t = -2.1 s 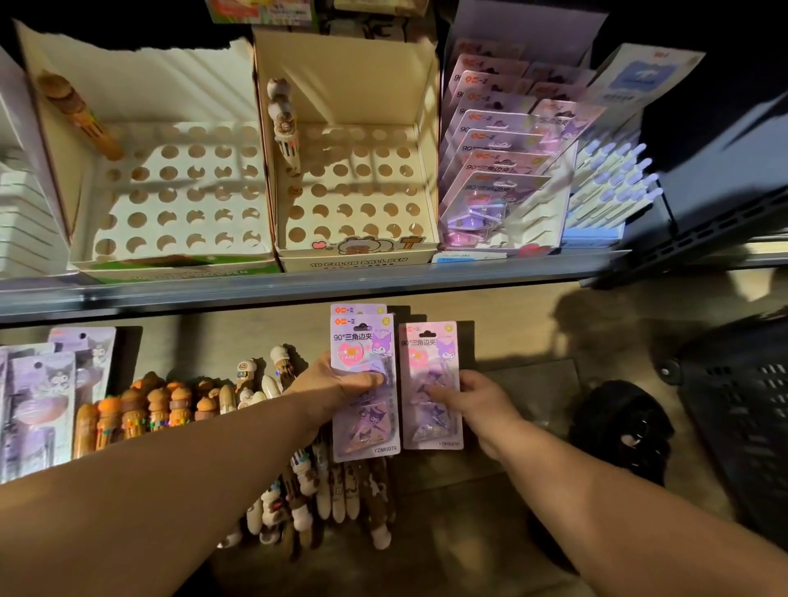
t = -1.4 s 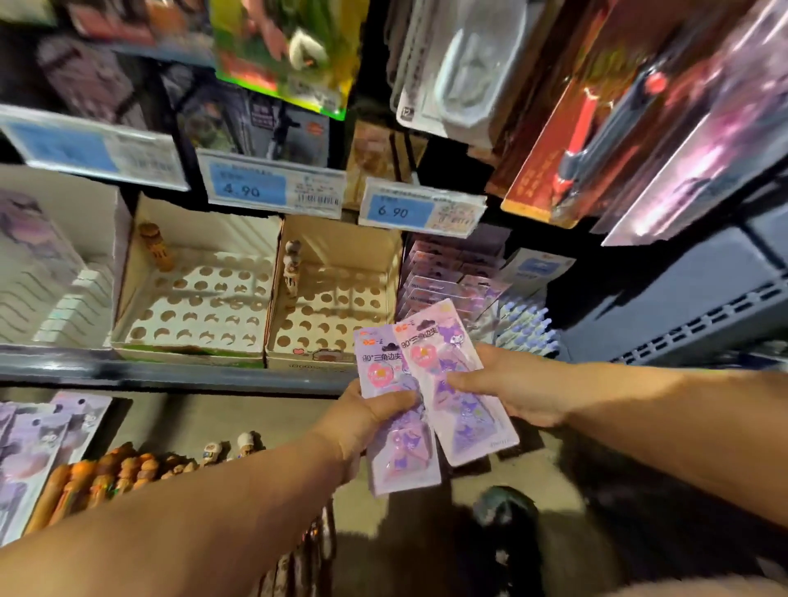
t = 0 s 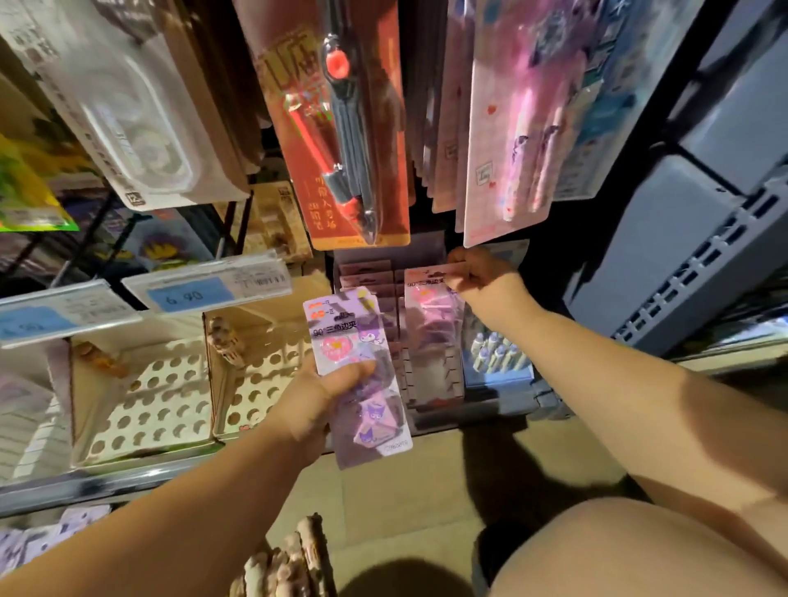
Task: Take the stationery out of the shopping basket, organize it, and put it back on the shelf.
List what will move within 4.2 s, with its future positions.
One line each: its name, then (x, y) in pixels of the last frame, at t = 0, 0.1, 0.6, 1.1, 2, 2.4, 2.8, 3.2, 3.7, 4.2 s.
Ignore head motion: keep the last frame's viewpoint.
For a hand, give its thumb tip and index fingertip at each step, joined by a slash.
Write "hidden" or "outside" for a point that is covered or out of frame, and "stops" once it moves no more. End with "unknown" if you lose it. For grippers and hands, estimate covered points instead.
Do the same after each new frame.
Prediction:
pink corner clip pack: (433, 308) (432, 304) (431, 315) (427, 318) (426, 326) (427, 330) (426, 329) hidden hidden hidden
purple corner clip pack: (362, 385) (366, 382) (367, 386) (366, 388) (364, 385) (365, 383) (366, 384) (383, 394) (436, 347) (427, 322)
purple corner clip pack: (339, 304) (343, 303) (344, 304) (340, 307) (341, 307) (342, 305) (341, 304) (365, 307) (362, 382) (357, 384)
left hand: (383, 376)/(374, 349) (380, 368)/(378, 349) (377, 370)/(376, 351) (377, 374)/(374, 354) (376, 374)/(373, 353) (378, 372)/(374, 353) (378, 373)/(376, 353) (398, 388)/(395, 364) (361, 356)/(369, 357) (355, 356)/(363, 355)
right hand: (459, 281)/(442, 267) (454, 277)/(436, 269) (445, 283)/(443, 281) (438, 285)/(444, 284) (449, 297)/(444, 298) (436, 301)/(430, 294) (434, 301)/(443, 312) (381, 330)/(390, 321) (443, 294)/(437, 276) (441, 290)/(443, 281)

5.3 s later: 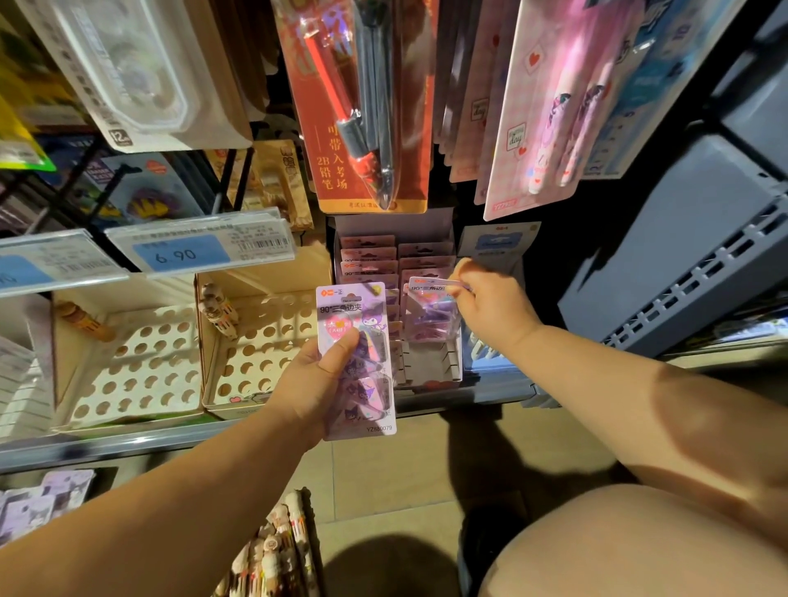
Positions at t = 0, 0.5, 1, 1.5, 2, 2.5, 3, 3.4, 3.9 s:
purple corner clip pack: (431, 310) (434, 310) (429, 322) (430, 326) (430, 326) hidden hidden hidden (429, 297)
purple corner clip pack: (357, 361) (357, 359) (358, 360) (361, 360) (365, 356) (384, 351) (443, 311) (431, 325) (431, 326)
left hand: (356, 332)/(362, 333) (357, 331)/(366, 333) (358, 331)/(366, 331) (360, 329)/(366, 332) (365, 325)/(374, 326) (391, 324)/(397, 318) (369, 320)/(349, 299) (374, 328)/(361, 293) (373, 327)/(361, 293)
right hand: (452, 280)/(459, 279) (457, 284)/(460, 285) (462, 299)/(450, 298) (448, 307)/(435, 299) (445, 307)/(439, 299) (395, 292)/(394, 283) (456, 272)/(452, 262) (445, 303)/(448, 304) (453, 301)/(461, 307)

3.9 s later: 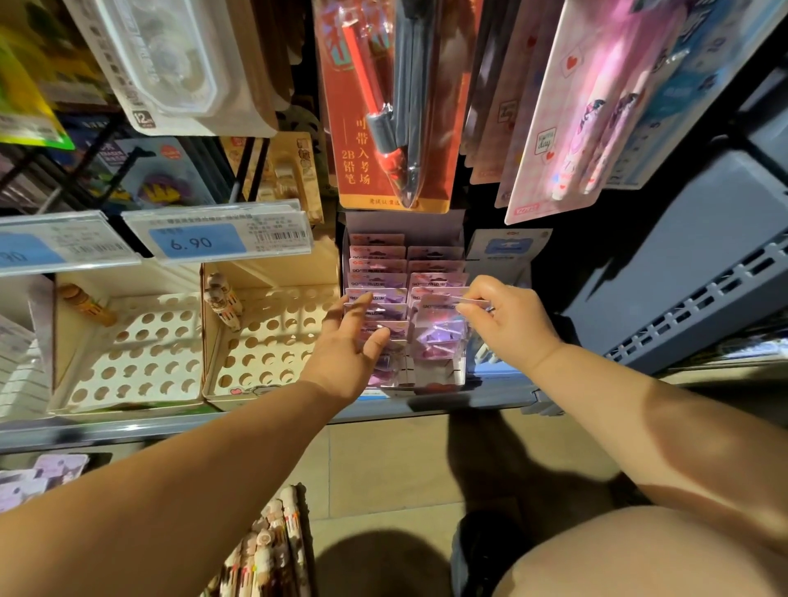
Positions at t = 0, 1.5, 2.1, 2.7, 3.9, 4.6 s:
left hand: (380, 326)/(369, 290) (382, 324)/(370, 288) (387, 326)/(373, 290) (363, 330)/(345, 306) (222, 578)/(238, 507) (224, 579)/(241, 510)
right hand: (462, 304)/(469, 311) (453, 314)/(451, 320) (448, 322)/(446, 317) (447, 312)/(464, 306) outside/(305, 546) (248, 585)/(279, 554)

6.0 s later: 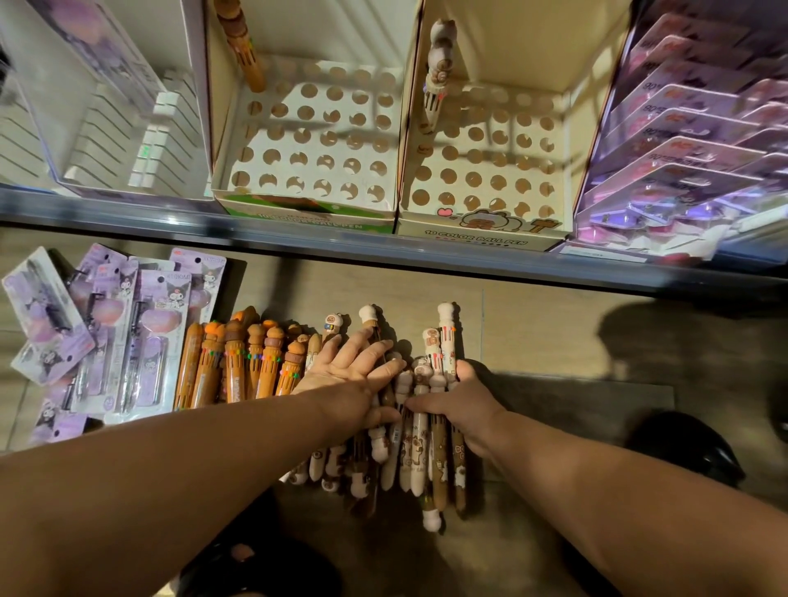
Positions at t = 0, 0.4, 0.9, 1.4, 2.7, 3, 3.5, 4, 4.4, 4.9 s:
brown multicolor pen with label: (438, 443) (463, 439) (472, 402) (569, 314) hidden hidden hidden (526, 239) (485, 138) (437, 61)
brown patterned multicolor pen: (458, 453) (482, 448) (496, 413) (583, 301) (657, 511) (661, 531) (697, 435) (674, 281) (623, 242) (546, 212)
white cartoon multicolor pen: (448, 345) (446, 335) (407, 269) (370, 17) hidden hidden outside (298, 153) (323, 155) (296, 167)
white cartoon multicolor pen: (420, 433) (442, 433) (448, 418) (482, 307) (480, 298) (464, 320) (324, 316) (338, 346) (347, 320) (308, 311)
left hand: (400, 406)/(405, 353) (421, 393)/(414, 341) (454, 286)/(421, 273) (479, 58)/(388, 76) outside outside outside (331, 179)/(330, 196) (353, 178)/(335, 180) (320, 190)/(293, 180)
right hand: (404, 410)/(426, 369) (423, 407)/(429, 359) (419, 389)/(402, 333) (412, 229)/(364, 144) unknown

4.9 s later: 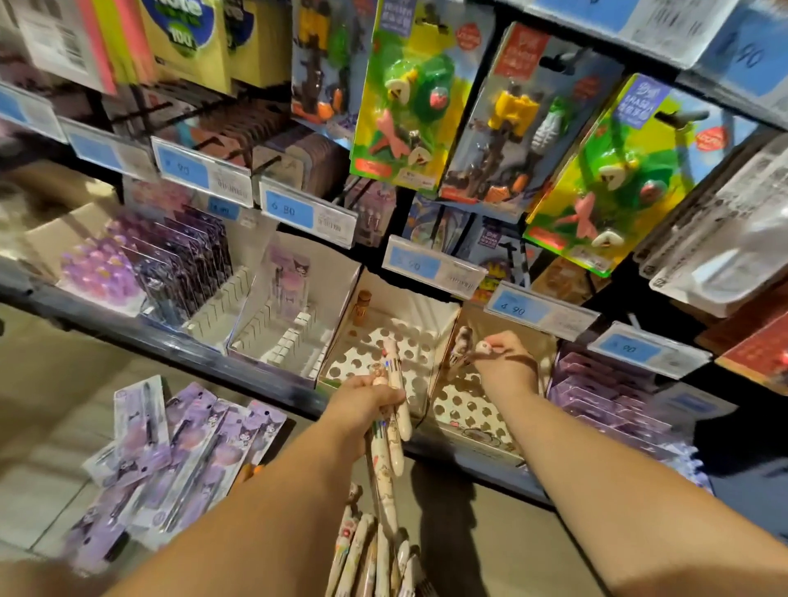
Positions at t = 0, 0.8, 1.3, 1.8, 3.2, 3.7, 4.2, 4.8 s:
brown multicolor pen with label: (469, 358) (456, 369) stops
brown patterned multicolor pen: (514, 439) (470, 410) (470, 372) (456, 376) (455, 394) (449, 388) (450, 391) (451, 394)
white cartoon multicolor pen: (396, 388) (409, 396) (399, 394) (403, 394) (395, 422) (402, 432) (415, 439) (486, 405)
white cartoon multicolor pen: (383, 468) (387, 471) (379, 464) (379, 456) (380, 476) (382, 464) (387, 473) (409, 470)
white cartoon multicolor pen: hidden (376, 487) (378, 512) (375, 505) hidden (370, 515) (370, 515) (394, 475)
left hand: (404, 401)/(390, 392) (417, 407)/(406, 398) (406, 404)/(398, 394) (409, 405)/(402, 391) (412, 404)/(409, 396) (426, 410)/(422, 398) (440, 421)/(428, 402) (435, 382)/(411, 393)
right hand: (477, 350)/(480, 345) (487, 373)/(482, 355) (474, 363)/(480, 344) (455, 369)/(467, 368) (457, 383)/(464, 375) (457, 368)/(470, 365) (424, 378)/(418, 376) (509, 362)/(505, 357)

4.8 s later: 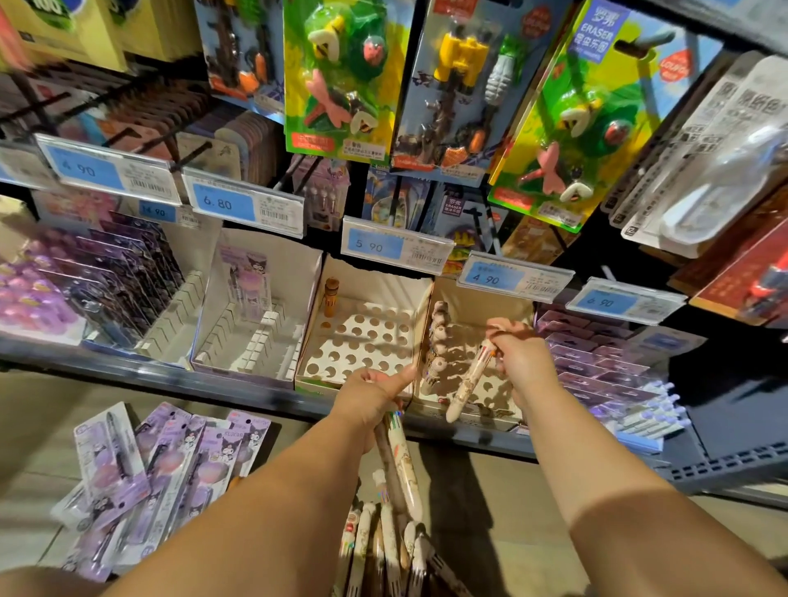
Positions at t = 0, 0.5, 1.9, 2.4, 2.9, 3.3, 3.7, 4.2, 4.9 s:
white cartoon multicolor pen: (472, 378) (486, 328) (458, 315) (461, 320) stops
white cartoon multicolor pen: (403, 458) (410, 459) (423, 453) (433, 428) (463, 422) (486, 373) (486, 326) (460, 335) (462, 330)
white cartoon multicolor pen: (388, 465) (394, 462) (408, 457) (417, 429) (431, 435) (437, 435) (442, 420) (433, 408) (445, 390)
left hand: (417, 364)/(394, 378) (422, 369)/(401, 384) (429, 367)/(421, 378) (419, 344)/(401, 359) (416, 330)/(412, 361) (425, 349)/(425, 367) (415, 377)/(429, 374) (418, 365)/(424, 355) (430, 352)/(424, 337)
right hand: (489, 331)/(485, 326) (491, 317)/(494, 307) (465, 316)/(462, 318) (428, 366)/(444, 365) (429, 402)/(430, 377) (474, 353)/(473, 332) (487, 328)/(494, 309) (474, 333)/(457, 313) (442, 348)/(447, 347)

